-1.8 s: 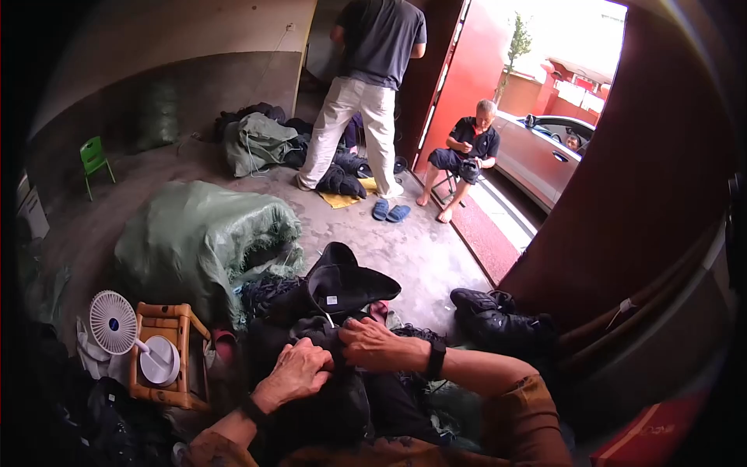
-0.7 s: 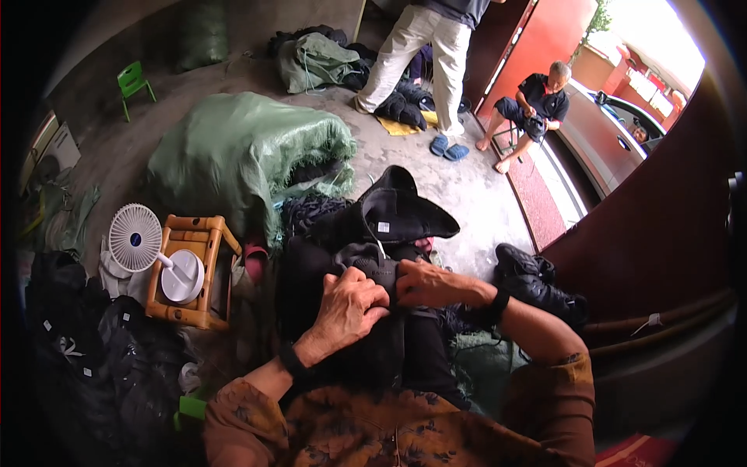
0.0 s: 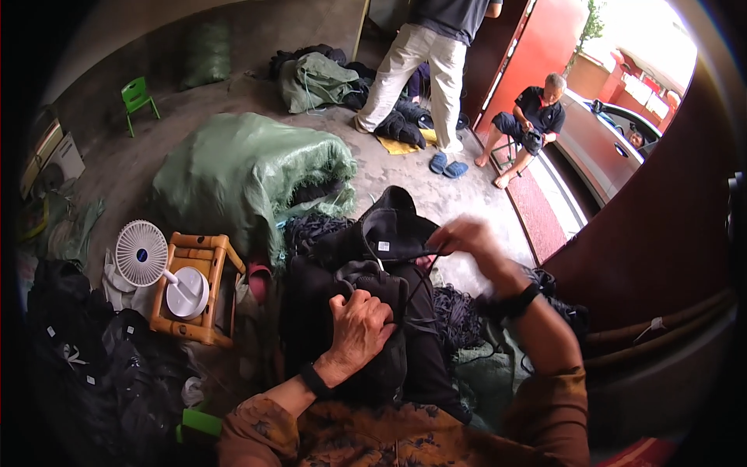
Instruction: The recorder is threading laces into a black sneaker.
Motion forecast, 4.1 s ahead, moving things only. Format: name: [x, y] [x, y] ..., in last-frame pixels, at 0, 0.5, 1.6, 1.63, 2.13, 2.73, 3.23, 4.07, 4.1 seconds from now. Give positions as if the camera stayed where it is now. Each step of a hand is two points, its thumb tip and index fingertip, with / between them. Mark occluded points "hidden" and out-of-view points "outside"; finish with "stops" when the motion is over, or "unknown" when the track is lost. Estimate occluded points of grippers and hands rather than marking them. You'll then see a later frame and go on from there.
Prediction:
black shoelace: [418, 280] [439, 313] [395, 310] [393, 311] [393, 308] [393, 281] [398, 308] stops
right hand: [469, 228]/[456, 230] [531, 258]/[528, 264] [399, 276]/[395, 282] [399, 275]/[394, 282] [392, 267]/[391, 273] [384, 217]/[383, 226] [506, 198]/[512, 186] [478, 10]/outside [464, 7]/outside

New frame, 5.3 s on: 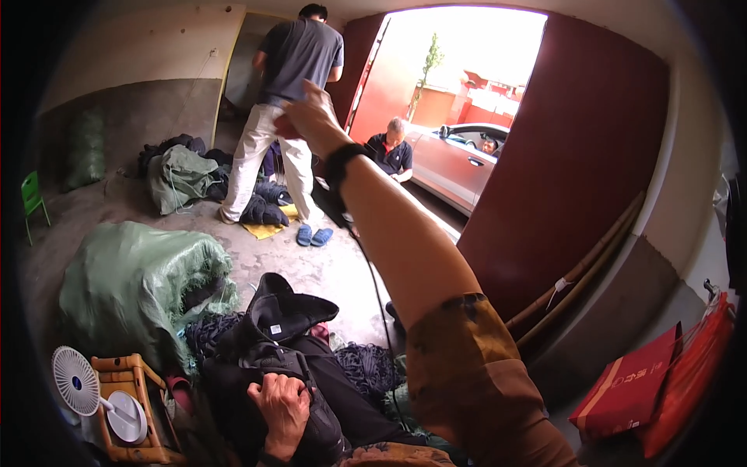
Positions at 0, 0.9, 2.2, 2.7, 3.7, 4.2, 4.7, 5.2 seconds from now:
black sneaker: [312, 406] [313, 408] [309, 406] [300, 395] [312, 410] [307, 403] [312, 404] [298, 403]
black shoelace: [306, 374] [306, 374] [309, 377] [304, 371] [309, 386] [302, 360] [304, 341] [348, 344]
left hand: [306, 392]/[301, 393] [306, 393]/[301, 393] [312, 396]/[300, 386] [311, 405]/[286, 365] [308, 392]/[303, 388] [306, 396]/[303, 392] [313, 390]/[303, 361] [279, 404]/[279, 381]
right hand: [286, 107]/[304, 85] [163, 151]/[163, 137] [323, 377]/[315, 363] [319, 374]/[313, 366] [283, 371]/[288, 359] [304, 333]/[294, 337] [291, 311]/[279, 315] [414, 271]/[402, 266]

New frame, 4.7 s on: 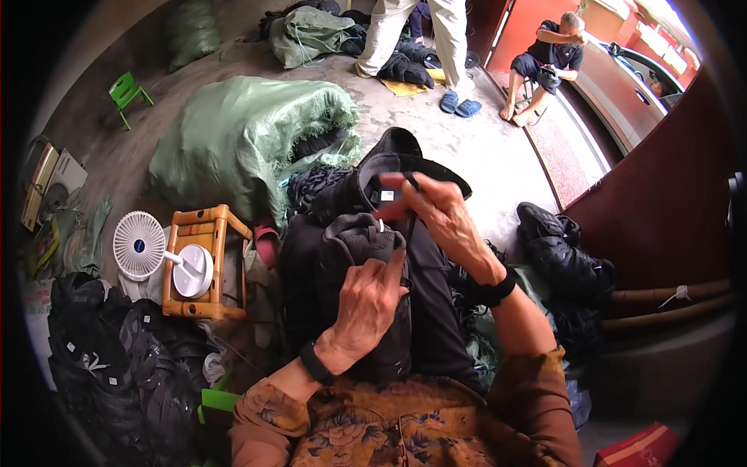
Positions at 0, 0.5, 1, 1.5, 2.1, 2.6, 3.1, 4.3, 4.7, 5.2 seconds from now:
black sneaker: [391, 309] [381, 300] [383, 299] [385, 301] [373, 313] [376, 313] [375, 312] [382, 286] [378, 294] [379, 295]
black shoelace: [410, 233] [467, 243] [487, 256] [406, 279] [354, 289] [355, 285] [356, 284] [433, 81] [245, 70] outside
left hand: [400, 291]/[402, 253] [352, 296]/[361, 269] [358, 295]/[344, 283] [373, 265]/[372, 269] [355, 259]/[355, 262] [354, 258]/[358, 259] [355, 261]/[359, 260] [358, 267]/[358, 264] stops
right hand: [406, 183]/[389, 184] [575, 185]/[563, 171] [609, 224]/[603, 216] [453, 246]/[430, 243] [352, 270]/[334, 273] [352, 268]/[335, 268] [376, 287]/[358, 274] outside outside outside

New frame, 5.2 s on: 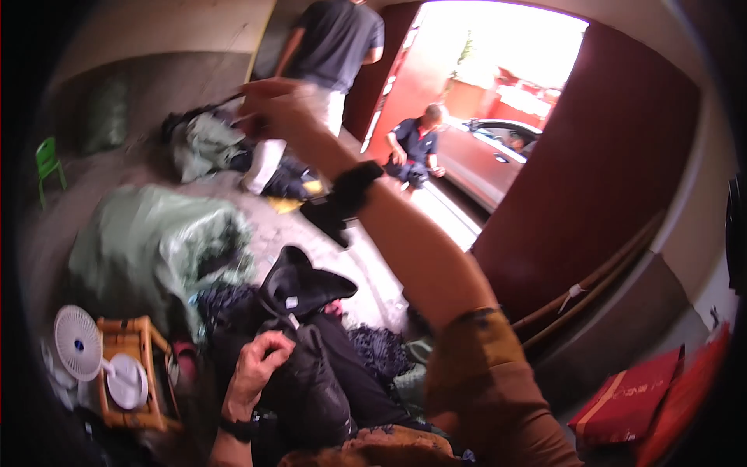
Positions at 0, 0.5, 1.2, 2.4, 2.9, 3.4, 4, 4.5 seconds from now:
black shoelace: [216, 107] [336, 347] [321, 335] [363, 325] [374, 341] [371, 341] [369, 342] [378, 342]
left hand: [289, 352]/[290, 352] [291, 344]/[292, 341] [288, 342]/[291, 337] [130, 158]/[136, 129] unknown
right hand: [255, 106]/[247, 95] [457, 241]/[451, 236] [363, 293]/[351, 301] [414, 281]/[405, 283] [418, 283]/[411, 283] [441, 280]/[432, 280] [418, 288]/[409, 290] [433, 290]/[428, 291]

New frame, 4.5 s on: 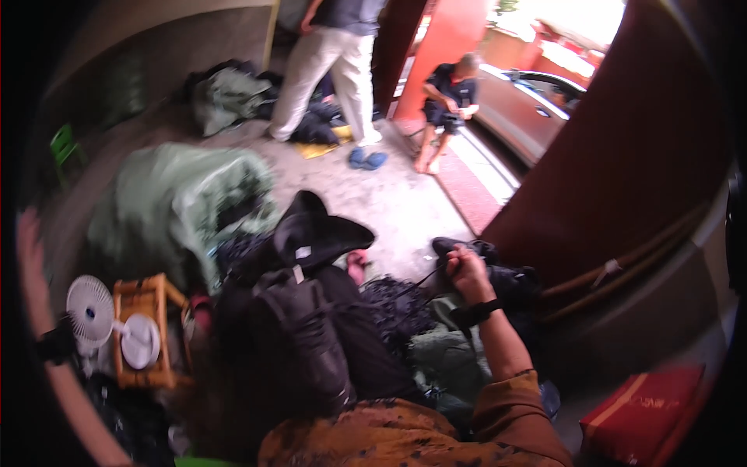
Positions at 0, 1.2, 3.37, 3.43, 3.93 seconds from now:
black shoelace: [397, 299] [315, 311] [312, 323] stops
left hand: [52, 218]/[53, 197] [289, 324]/[281, 325] [291, 290]/[285, 280] [293, 289]/[287, 277] [299, 295]/[293, 290]
right hand: [461, 246]/[456, 245] [341, 272]/[336, 277] [334, 314]/[325, 309] [331, 315]/[322, 310] [325, 318]/[325, 314]

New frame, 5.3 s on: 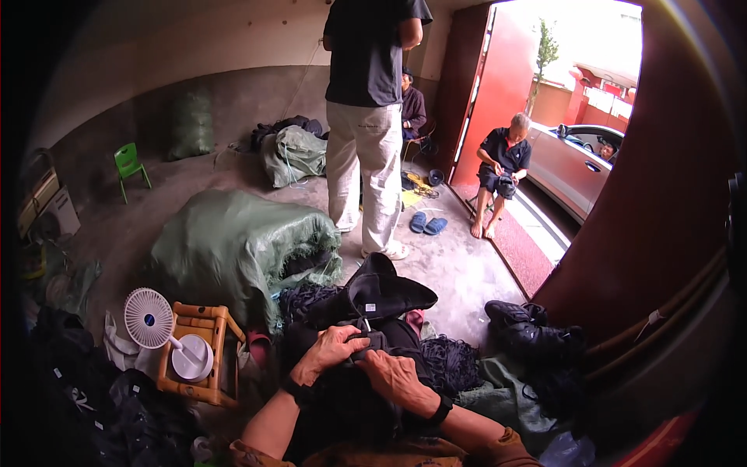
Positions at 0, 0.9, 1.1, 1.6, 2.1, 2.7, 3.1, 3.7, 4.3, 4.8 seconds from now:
black shoelace: [356, 361] [314, 351] [310, 357] [355, 359] [368, 362] [369, 360] [369, 361] [368, 360] [364, 365] [318, 349]
left hand: [367, 342]/[362, 336] [175, 302]/[188, 296] [189, 297]/[194, 292] [350, 362]/[346, 351] [356, 366]/[349, 355] [353, 367]/[344, 361] [353, 367]/[349, 359] [352, 365]/[348, 358] [358, 372]/[359, 388] [244, 325]/[248, 322]
right hand: [356, 366]/[372, 362] [388, 330]/[378, 321] [388, 334]/[379, 327] [397, 370]/[387, 355] [392, 367]/[387, 362] [396, 361]/[386, 352] [391, 370]/[387, 360] [385, 367]/[384, 360] [377, 364]/[380, 357] [378, 355]/[374, 347]

